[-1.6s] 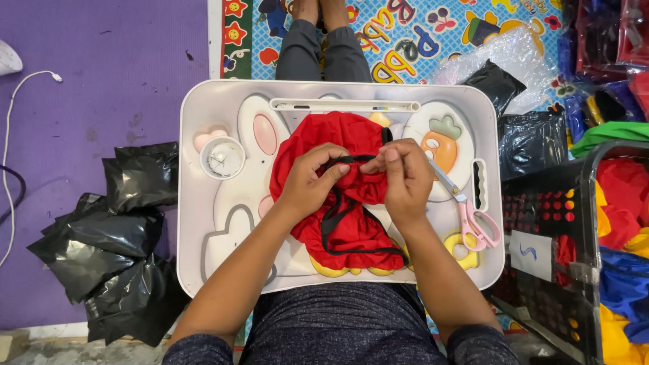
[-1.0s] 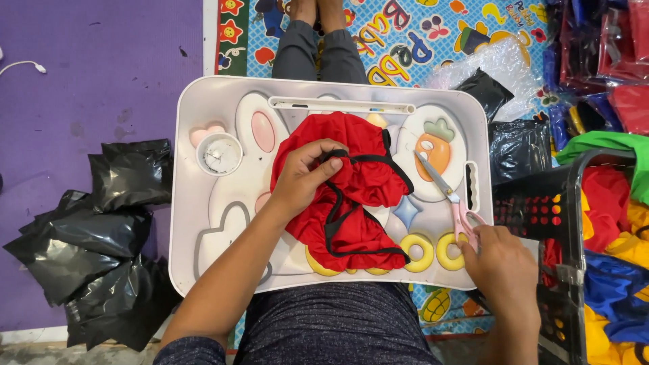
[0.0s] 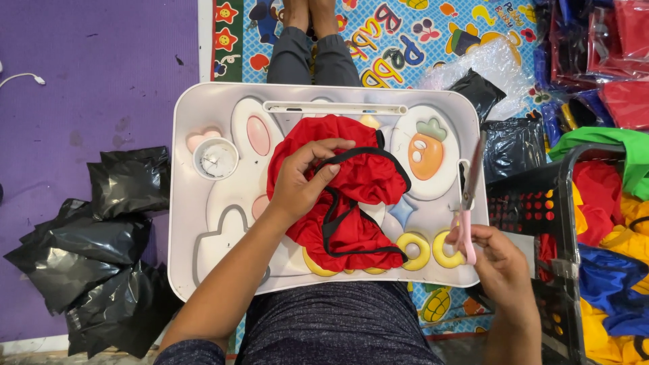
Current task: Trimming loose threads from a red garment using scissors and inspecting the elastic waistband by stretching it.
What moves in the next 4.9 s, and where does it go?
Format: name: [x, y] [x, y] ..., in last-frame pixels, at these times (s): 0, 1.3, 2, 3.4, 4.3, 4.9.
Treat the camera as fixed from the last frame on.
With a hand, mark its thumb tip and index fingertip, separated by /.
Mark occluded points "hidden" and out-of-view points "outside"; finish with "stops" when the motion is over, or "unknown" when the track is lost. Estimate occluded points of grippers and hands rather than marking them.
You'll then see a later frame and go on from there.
pink-handled scissors: [465, 208] [389, 215] [411, 213] [373, 147] [401, 211] [413, 167]
left hand: [337, 171]/[333, 167] [343, 182]/[342, 173] [341, 177]/[343, 169] [350, 178]/[355, 175] [337, 169]/[346, 159] [344, 175]/[349, 170]
right hand: [461, 251]/[460, 231] [401, 258]/[406, 231] [404, 260]/[421, 229] [359, 175]/[372, 173] [391, 256]/[404, 229] [377, 202]/[397, 186]

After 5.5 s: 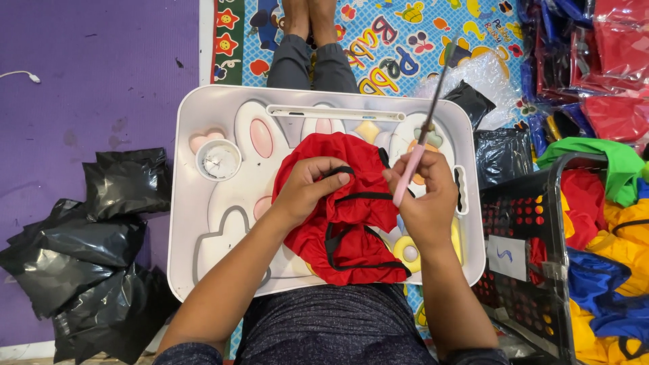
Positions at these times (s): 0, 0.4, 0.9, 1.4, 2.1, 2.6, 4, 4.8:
pink-handled scissors: [421, 144] [394, 215] [388, 217] [389, 217] [391, 219] [392, 219] [409, 216] [422, 216]
left hand: [350, 178]/[355, 177] [335, 169]/[343, 162] [339, 175]/[349, 166] [340, 175]/[351, 166] [343, 178]/[352, 173] [342, 179]/[351, 177] [346, 185]/[355, 178] [345, 186]/[353, 177]
right hand: [384, 170]/[402, 159] [388, 263]/[400, 239] [395, 259]/[400, 234] [398, 259]/[398, 237] [388, 262]/[400, 246] [402, 259]/[400, 236] [425, 252]/[427, 233] [414, 263]/[432, 234]

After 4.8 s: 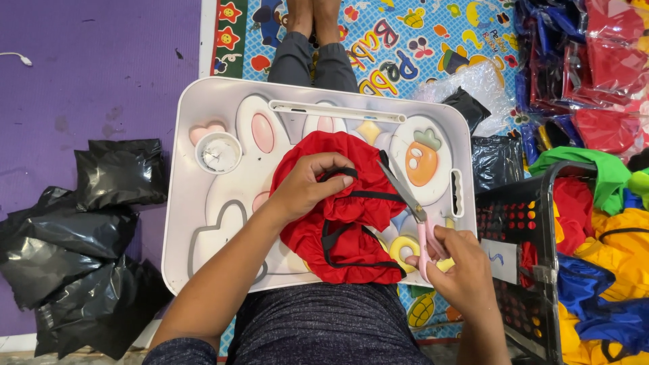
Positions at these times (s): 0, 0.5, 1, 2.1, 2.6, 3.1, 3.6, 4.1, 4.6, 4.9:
red garment with black trim: [339, 207] [339, 207] [340, 207] [340, 206] [341, 206] [342, 206] [344, 206] [348, 205] [355, 204] [356, 204]
pink-handled scissors: [420, 216] [406, 227] [406, 219] [402, 217] [403, 216] [440, 200] [436, 203] [434, 199] [432, 196] [432, 193]
left hand: [347, 184]/[355, 175] [345, 185]/[352, 174] [345, 182]/[350, 169] [345, 182]/[349, 168] [347, 181]/[350, 168] [345, 176]/[348, 170] [342, 166]/[351, 168] [354, 174]/[358, 173] [360, 180]/[355, 189] [359, 178]/[353, 187]
right hand: [412, 262]/[430, 233] [414, 269]/[417, 244] [413, 251]/[420, 238] [411, 253]/[415, 238] [411, 250]/[417, 236] [435, 240]/[457, 226] [432, 242]/[443, 232] [434, 234]/[442, 228] [433, 232]/[438, 231] [432, 228]/[438, 227]

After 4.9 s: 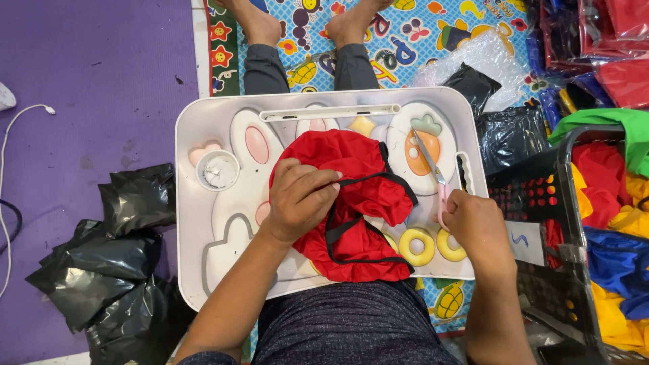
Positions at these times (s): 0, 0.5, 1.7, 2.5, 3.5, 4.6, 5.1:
red garment with black trim: [342, 205] [339, 205] [345, 174] [334, 168] [341, 159] [349, 161] [338, 197]
pink-handled scissors: [440, 180] [455, 192] stops
left hand: [341, 178]/[337, 188] [339, 189]/[340, 194] [311, 160]/[314, 150] [293, 152]/[306, 132] [323, 161]/[333, 155] [353, 163]/[359, 158] [349, 153]/[351, 174]
right hand: [447, 216]/[453, 216] [348, 186]/[349, 180] [427, 120]/[417, 129] [425, 122]/[416, 135] [370, 150]/[369, 157] [348, 182]/[379, 148] [371, 158]/[358, 159]

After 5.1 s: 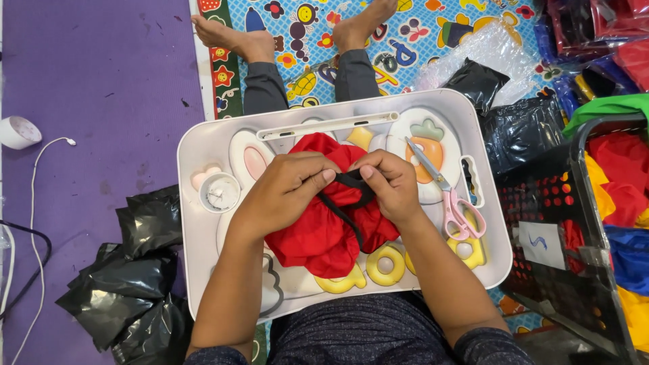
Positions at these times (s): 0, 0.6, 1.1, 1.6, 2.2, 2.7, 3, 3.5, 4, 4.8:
red garment with black trim: [331, 208] [330, 207] [326, 208] [328, 201] [346, 164] [332, 158] [321, 186] [322, 188] [347, 176] [333, 180]
left hand: [331, 166]/[337, 185] [331, 163]/[336, 182] [332, 187]/[343, 171] [335, 180]/[346, 169] [305, 183]/[308, 158] [258, 146]/[264, 144] [228, 140]/[239, 151] [261, 156]/[269, 152] [333, 186]/[355, 176] [281, 151]/[274, 153]
right hand: [364, 166]/[353, 168] [344, 184]/[345, 176] [354, 175]/[354, 173] [349, 177]/[357, 172] [388, 158]/[395, 175] [389, 153]/[381, 148] [395, 157]/[388, 154] [372, 161]/[372, 159] [359, 168]/[362, 174] [386, 160]/[388, 163]

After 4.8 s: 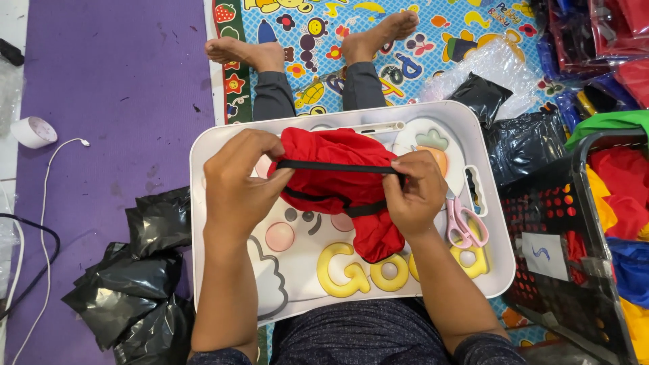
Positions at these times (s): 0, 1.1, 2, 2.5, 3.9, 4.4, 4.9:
red garment with black trim: [340, 180] [352, 191] [339, 161] [341, 158] [329, 169] [330, 181] [332, 164]
left hand: [290, 151]/[284, 152] [310, 167]/[328, 160] [293, 139]/[285, 138] [287, 135]/[267, 132] [281, 165]/[271, 169] [323, 193]/[307, 188] [335, 182]/[351, 189]
right hand: [392, 163]/[394, 166] [392, 157]/[403, 135] [440, 162]/[443, 167] [455, 145]/[467, 149] [436, 158]/[435, 160] [412, 152]/[410, 157] [341, 211]/[375, 185]

